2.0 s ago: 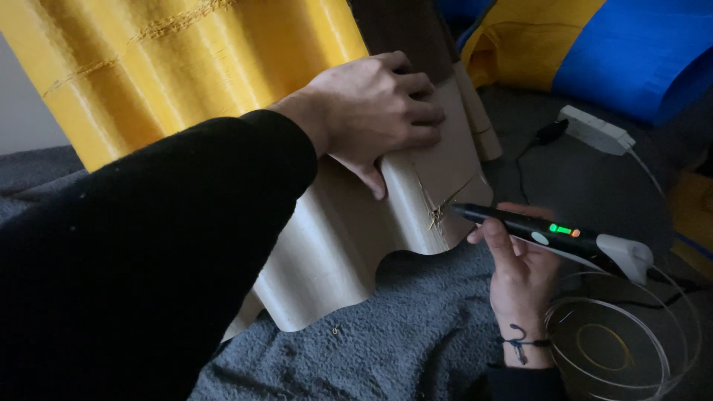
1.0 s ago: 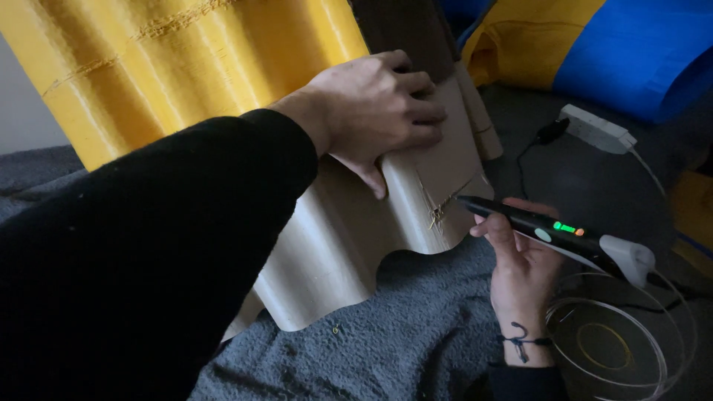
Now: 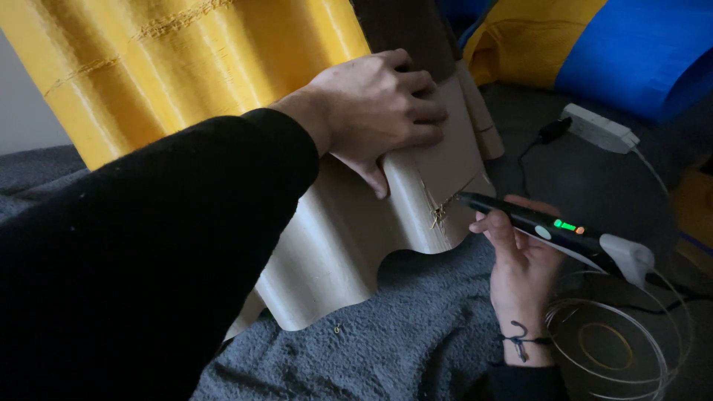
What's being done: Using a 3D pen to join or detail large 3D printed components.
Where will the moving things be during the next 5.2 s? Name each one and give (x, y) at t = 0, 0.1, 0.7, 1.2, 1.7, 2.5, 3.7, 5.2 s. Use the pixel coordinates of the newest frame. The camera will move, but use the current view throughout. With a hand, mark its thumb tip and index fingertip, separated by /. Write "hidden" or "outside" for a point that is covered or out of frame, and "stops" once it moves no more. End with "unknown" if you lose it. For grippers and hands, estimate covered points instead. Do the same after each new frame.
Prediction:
black and white 3D pen: (557, 232) (558, 233) (561, 234) (561, 233) (564, 233) (565, 231) (570, 224) (570, 225)
right hand: (495, 215)/(508, 201) (493, 215)/(511, 199) (501, 213)/(512, 201) (500, 211)/(514, 198) (504, 208)/(520, 199) (507, 208)/(526, 196) (514, 202)/(529, 189) (508, 207)/(521, 195)

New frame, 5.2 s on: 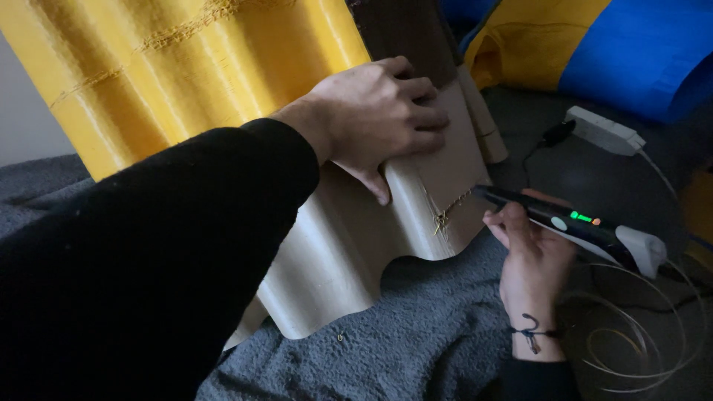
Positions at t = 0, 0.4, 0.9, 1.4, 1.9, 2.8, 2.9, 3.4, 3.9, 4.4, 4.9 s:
black and white 3D pen: (573, 224) (581, 221) (585, 221) (564, 243) (555, 250) (551, 256) (551, 257) (549, 259) (546, 261) (543, 263) (550, 261)
right hand: (510, 207)/(523, 195) (519, 202)/(521, 195) (527, 201)/(523, 196) (498, 209)/(523, 201) (491, 212)/(507, 208) (481, 224)/(495, 220) (480, 227)/(493, 222) (477, 232)/(489, 223) (474, 236)/(485, 229) (469, 240)/(478, 235) (477, 236)/(488, 228)

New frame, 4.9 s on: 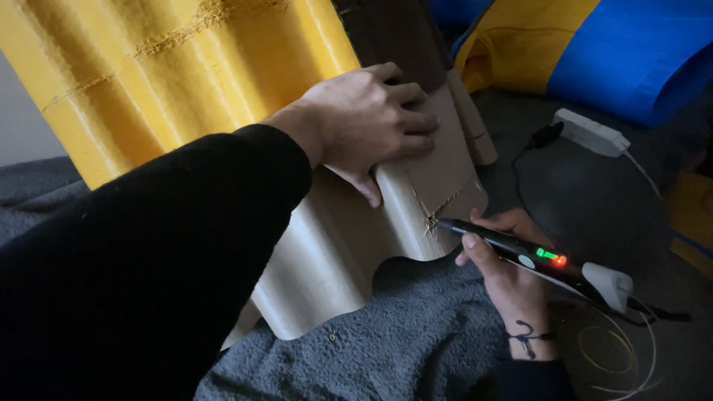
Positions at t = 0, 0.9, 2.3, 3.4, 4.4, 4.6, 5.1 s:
black and white 3D pen: (539, 260) (547, 254) (551, 241) (547, 245) (535, 253) stops
right hand: (467, 235)/(479, 228) (478, 221)/(494, 217) (491, 207)/(505, 201) (478, 221)/(490, 214) (462, 233)/(473, 224) stops

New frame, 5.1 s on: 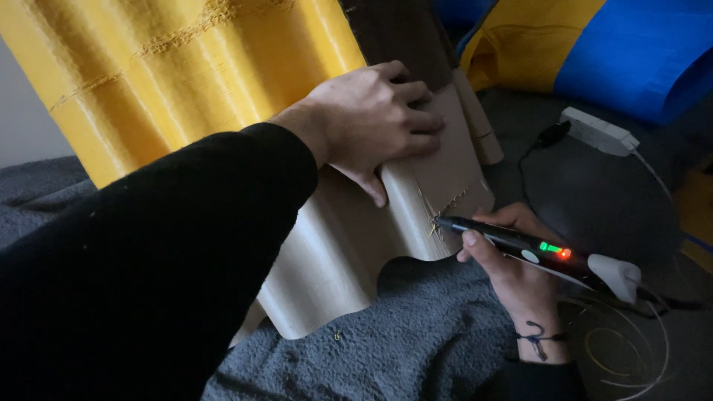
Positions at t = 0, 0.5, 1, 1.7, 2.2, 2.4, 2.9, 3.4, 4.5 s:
black and white 3D pen: (543, 254) (550, 251) (553, 245) (554, 239) (553, 245) (550, 245) (546, 250) (540, 254) (549, 251)
right hand: (468, 232)/(479, 226) (476, 225)/(487, 216) (483, 215)/(500, 210) (493, 209)/(502, 207) (485, 212)/(502, 209) (482, 215)/(498, 209) (473, 225)/(487, 215) (464, 231)/(477, 223) (477, 219)/(491, 211)

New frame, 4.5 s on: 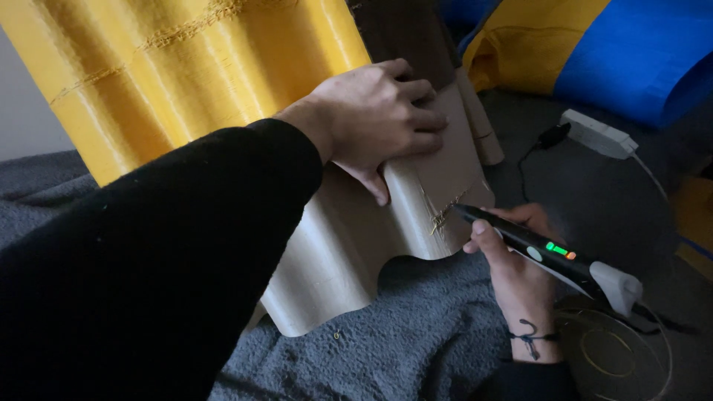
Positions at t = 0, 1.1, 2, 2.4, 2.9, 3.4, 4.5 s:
right hand: (477, 221)/(491, 213) (487, 210)/(504, 206) (482, 213)/(500, 209) (477, 221)/(493, 212) (471, 226)/(486, 217) (464, 232)/(477, 225) (483, 211)/(501, 206)

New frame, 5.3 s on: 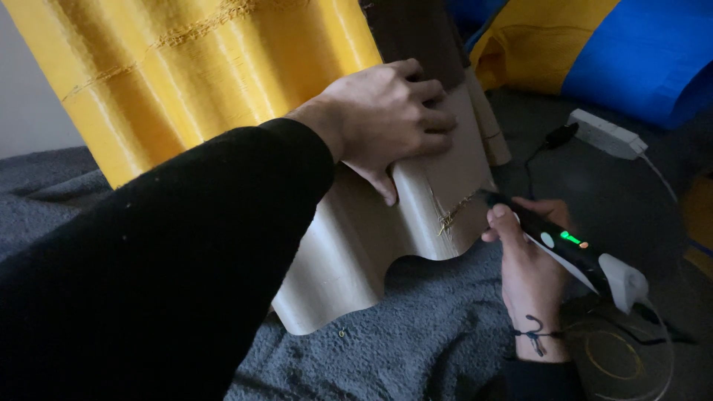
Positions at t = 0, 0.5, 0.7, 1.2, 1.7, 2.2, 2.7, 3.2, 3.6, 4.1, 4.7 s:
black and white 3D pen: (561, 243) (559, 247) (560, 247) (557, 250) (551, 254) (562, 250) (564, 248) (562, 249) (558, 251) (555, 258) (548, 281)
left hand: (386, 204)/(445, 139) (385, 207)/(445, 138) (386, 205)/(443, 138) (387, 204)/(443, 136) (386, 204)/(443, 137) (387, 204)/(446, 139) (386, 205)/(444, 139) (386, 205)/(444, 140) (384, 205)/(440, 138) (386, 204)/(443, 138) (401, 213)/(461, 205)
right hand: (498, 207)/(517, 202) (489, 217)/(506, 214) (485, 221)/(503, 216) (482, 228)/(497, 221) (474, 235)/(486, 236) (483, 228)/(498, 222) (491, 219)/(499, 224) (498, 212)/(517, 208) (487, 219)/(504, 215) (482, 227)/(495, 221) (479, 246)/(491, 240)

